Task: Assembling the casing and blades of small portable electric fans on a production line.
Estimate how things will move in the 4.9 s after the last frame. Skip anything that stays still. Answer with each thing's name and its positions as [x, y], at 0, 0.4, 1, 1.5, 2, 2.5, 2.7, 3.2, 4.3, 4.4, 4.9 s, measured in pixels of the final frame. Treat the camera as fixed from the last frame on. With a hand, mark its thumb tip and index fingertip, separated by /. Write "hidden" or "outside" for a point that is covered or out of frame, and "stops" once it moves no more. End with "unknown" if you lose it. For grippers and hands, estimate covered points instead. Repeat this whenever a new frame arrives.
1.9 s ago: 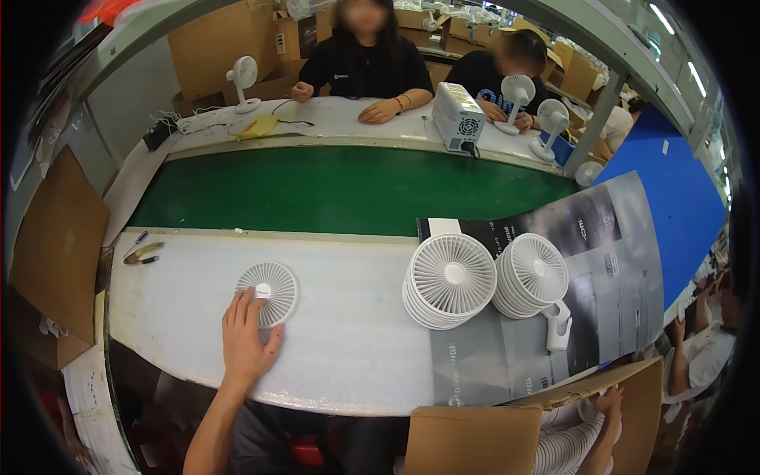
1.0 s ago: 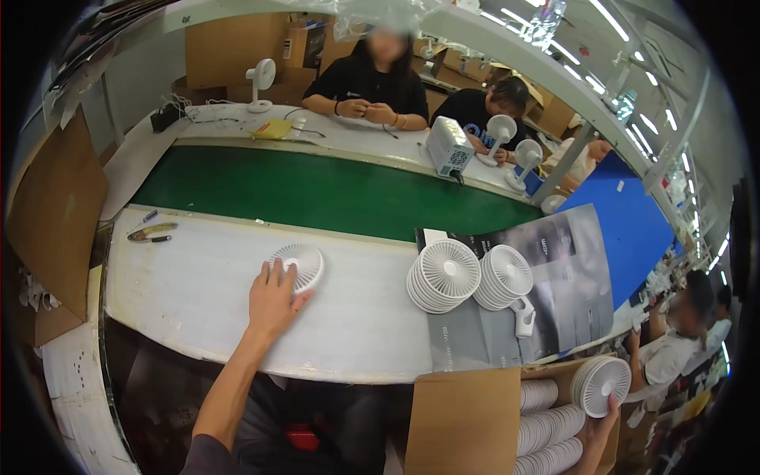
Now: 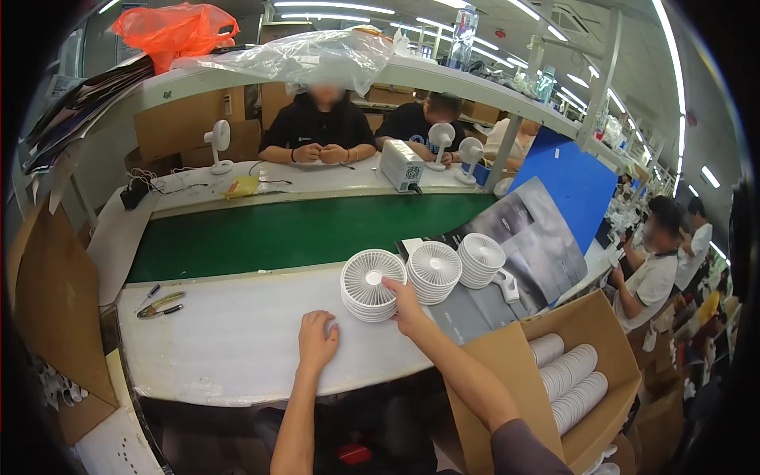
stack of white fan grilles: [373, 285] [380, 283] [393, 275] stops
left hand: [332, 328]/[331, 319] [338, 327]/[337, 322] [393, 307]/[369, 268] [391, 309]/[368, 273] [386, 306]/[363, 276] stops
right hand: [386, 280]/[384, 277] [394, 278]/[399, 273] [394, 312]/[420, 283] [398, 315]/[422, 285] [395, 317]/[418, 286] [396, 316]/[416, 288] stops

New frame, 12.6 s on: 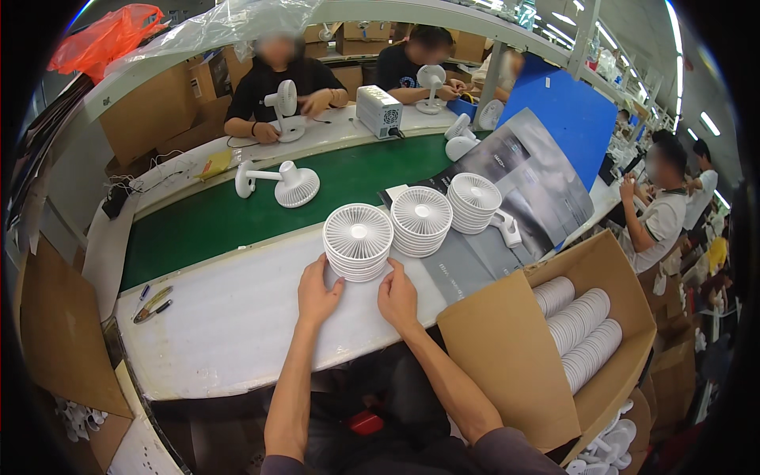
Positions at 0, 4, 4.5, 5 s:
right hand: [386, 285]/[389, 261] [376, 291]/[377, 289] stops

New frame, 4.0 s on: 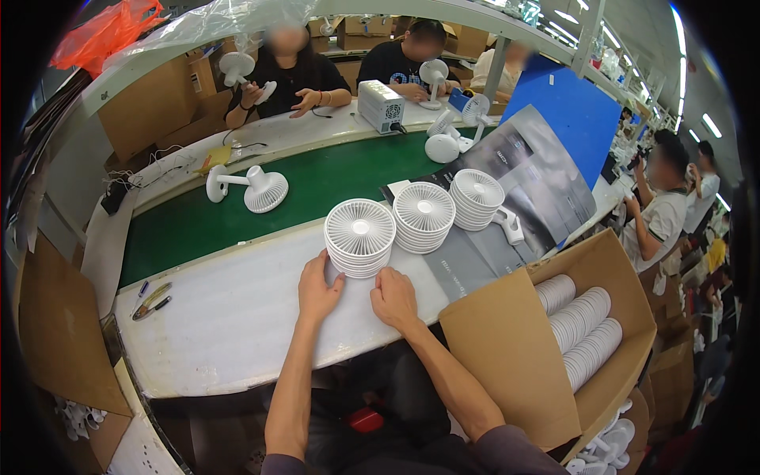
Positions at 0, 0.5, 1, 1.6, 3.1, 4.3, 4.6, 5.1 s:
white portable desk fan: [253, 188] [253, 188] [253, 188] [253, 188] [202, 156] [230, 319] [240, 326] [174, 325]
right hand: [379, 289]/[380, 286] [379, 289]/[379, 284] [378, 288]/[376, 284] [369, 283]/[367, 282] [323, 255]/[320, 253] [359, 315]/[358, 314] [381, 323]/[378, 323] [364, 320]/[361, 319]

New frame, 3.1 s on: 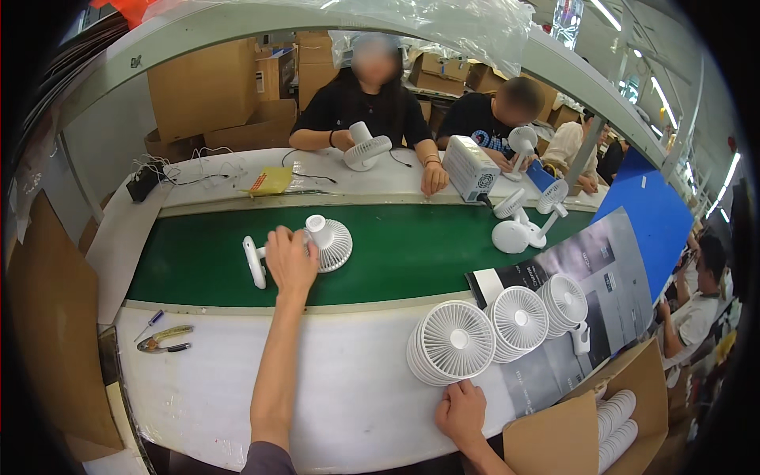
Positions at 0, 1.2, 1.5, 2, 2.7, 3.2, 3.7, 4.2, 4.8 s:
white portable desk fan: [306, 248] outside outside hidden hidden hidden hidden hidden hidden
left hand: [308, 244]/[299, 229] [325, 431]/[302, 411] [358, 441]/[334, 418] outside/[356, 467] outside outside outside unknown
right hand: [448, 401]/[446, 399] outside outside outside outside outside/[509, 473] outside outside [523, 447]/[526, 446]

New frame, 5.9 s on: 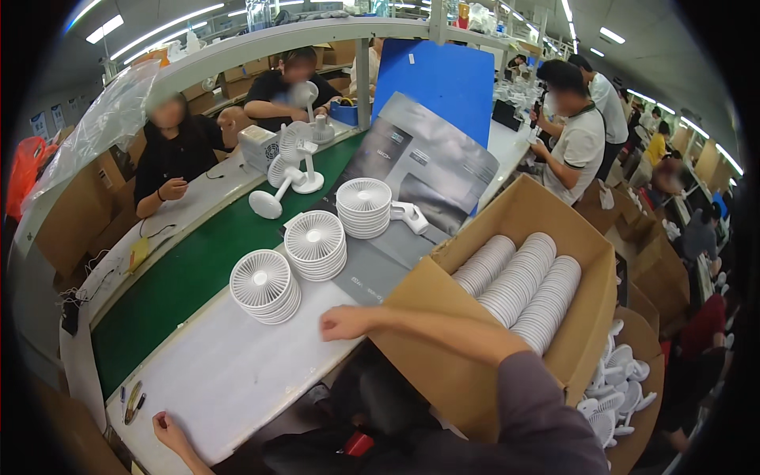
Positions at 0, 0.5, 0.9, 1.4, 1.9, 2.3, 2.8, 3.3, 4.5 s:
right hand: [330, 339]/[329, 336] [448, 264]/[441, 247] [449, 263]/[441, 240] [431, 274]/[431, 248] [427, 277]/[426, 247] [427, 277]/[424, 247] [425, 278]/[424, 247] [423, 277]/[425, 246] [419, 286]/[417, 262]

